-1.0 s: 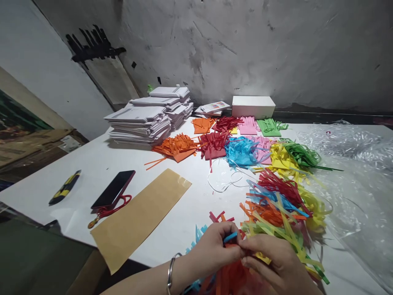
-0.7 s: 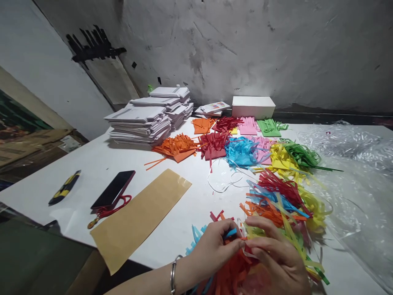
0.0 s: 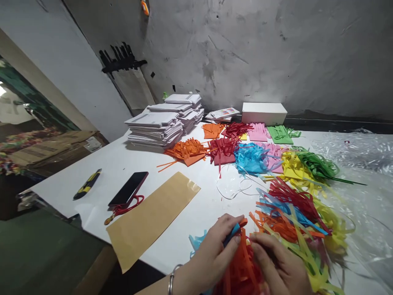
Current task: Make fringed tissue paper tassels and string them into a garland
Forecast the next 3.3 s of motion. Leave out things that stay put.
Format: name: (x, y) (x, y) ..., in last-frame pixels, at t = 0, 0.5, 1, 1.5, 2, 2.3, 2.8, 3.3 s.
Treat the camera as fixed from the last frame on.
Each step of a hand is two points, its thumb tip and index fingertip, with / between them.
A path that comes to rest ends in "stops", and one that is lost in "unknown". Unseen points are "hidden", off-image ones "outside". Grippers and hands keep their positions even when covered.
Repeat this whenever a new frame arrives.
left hand: (240, 236)/(250, 222) (241, 239)/(239, 209) (246, 242)/(244, 248) (241, 235)/(238, 241) (242, 235)/(238, 243) (242, 237)/(237, 244) (242, 247)/(241, 251) (235, 256)/(247, 257)
right hand: (254, 249)/(249, 241) (251, 239)/(250, 240) (249, 236)/(246, 238) (256, 243)/(251, 242) (258, 244)/(252, 244) (258, 246)/(252, 246) (251, 249)/(247, 257) (260, 235)/(258, 242)

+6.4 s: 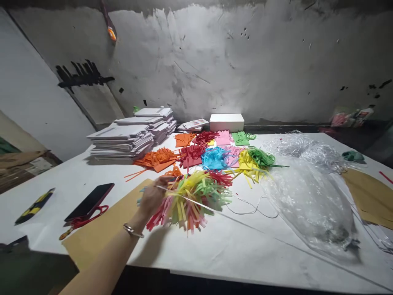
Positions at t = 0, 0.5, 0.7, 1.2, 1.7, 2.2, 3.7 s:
multicolored tissue tassel garland: (187, 198) (187, 198) (187, 198) (186, 203) (185, 219) (205, 233) (198, 236)
white ribbon string: (215, 211) (169, 226) (140, 205) (149, 205) (124, 210) (266, 197) (264, 205)
left hand: (167, 177)/(171, 179) (134, 174)/(141, 180) (136, 183)/(141, 186) (155, 194)/(156, 198) (132, 192)/(133, 190) (132, 207)/(138, 205) (136, 208)/(136, 208)

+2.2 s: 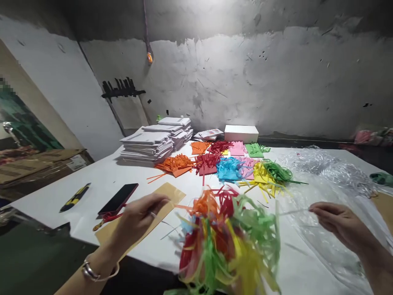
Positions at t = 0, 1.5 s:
right hand: (309, 213)/(308, 212) (323, 219)/(321, 229)

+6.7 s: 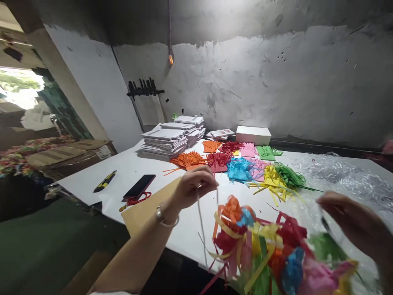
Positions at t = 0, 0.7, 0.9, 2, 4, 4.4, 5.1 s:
multicolored tissue tassel garland: (270, 250) (246, 249) (258, 252) (261, 252) (188, 246) (226, 256) (247, 257)
white ribbon string: (212, 205) (261, 194) (262, 194) (276, 215) (242, 229) (244, 236) (293, 246)
left hand: (216, 187)/(217, 190) (222, 168)/(227, 160) (250, 218)/(264, 217) (273, 246)/(279, 246) (213, 212)/(209, 220) (235, 237)/(238, 239) (256, 277)/(241, 213)

